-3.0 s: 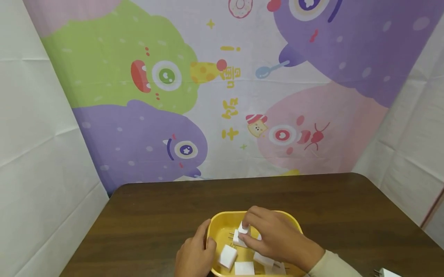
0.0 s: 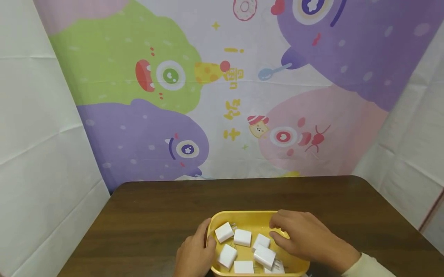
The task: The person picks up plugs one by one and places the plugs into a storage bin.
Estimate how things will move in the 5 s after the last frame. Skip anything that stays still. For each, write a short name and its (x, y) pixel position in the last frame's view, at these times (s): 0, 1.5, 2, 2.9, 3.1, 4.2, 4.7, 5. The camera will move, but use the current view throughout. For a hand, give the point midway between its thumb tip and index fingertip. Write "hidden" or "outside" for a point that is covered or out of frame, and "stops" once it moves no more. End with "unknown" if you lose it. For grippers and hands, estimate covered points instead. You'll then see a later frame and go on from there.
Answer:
right hand: (267, 229) (321, 248) (339, 255) (366, 267) (368, 270) unknown

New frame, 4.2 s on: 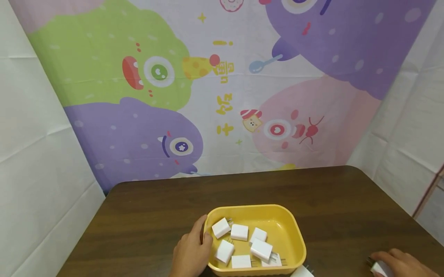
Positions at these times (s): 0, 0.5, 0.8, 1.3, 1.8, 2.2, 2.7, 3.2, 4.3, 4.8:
white plug adapter: hidden hidden hidden (369, 259) (358, 250) (347, 249) (334, 242) (326, 234) (297, 227) (288, 221)

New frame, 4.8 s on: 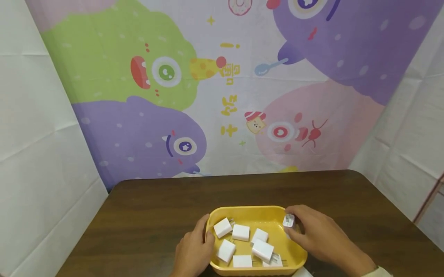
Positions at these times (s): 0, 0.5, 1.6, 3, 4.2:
white plug adapter: (289, 222) (278, 221) (272, 221) (268, 228) (268, 228)
right hand: (280, 218) (270, 217) (264, 217) (269, 214) (294, 230)

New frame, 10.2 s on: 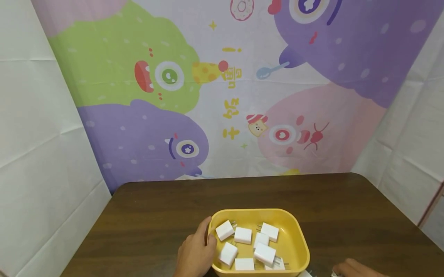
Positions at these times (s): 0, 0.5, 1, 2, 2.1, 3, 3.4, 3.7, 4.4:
white plug adapter: hidden (330, 270) (320, 262) (314, 247) (313, 246) (301, 238) (295, 235) (288, 234) (267, 234)

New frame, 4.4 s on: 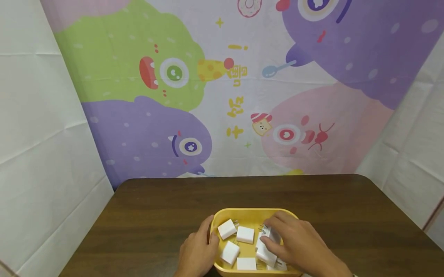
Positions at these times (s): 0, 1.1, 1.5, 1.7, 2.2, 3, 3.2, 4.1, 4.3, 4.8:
white plug adapter: (270, 234) (259, 231) (255, 230) (252, 230) (255, 227) (255, 217) (254, 217) (251, 225) stops
right hand: (259, 230) (248, 227) (245, 227) (241, 227) (245, 225) (247, 216) (245, 216) (244, 215) (247, 216) (254, 217)

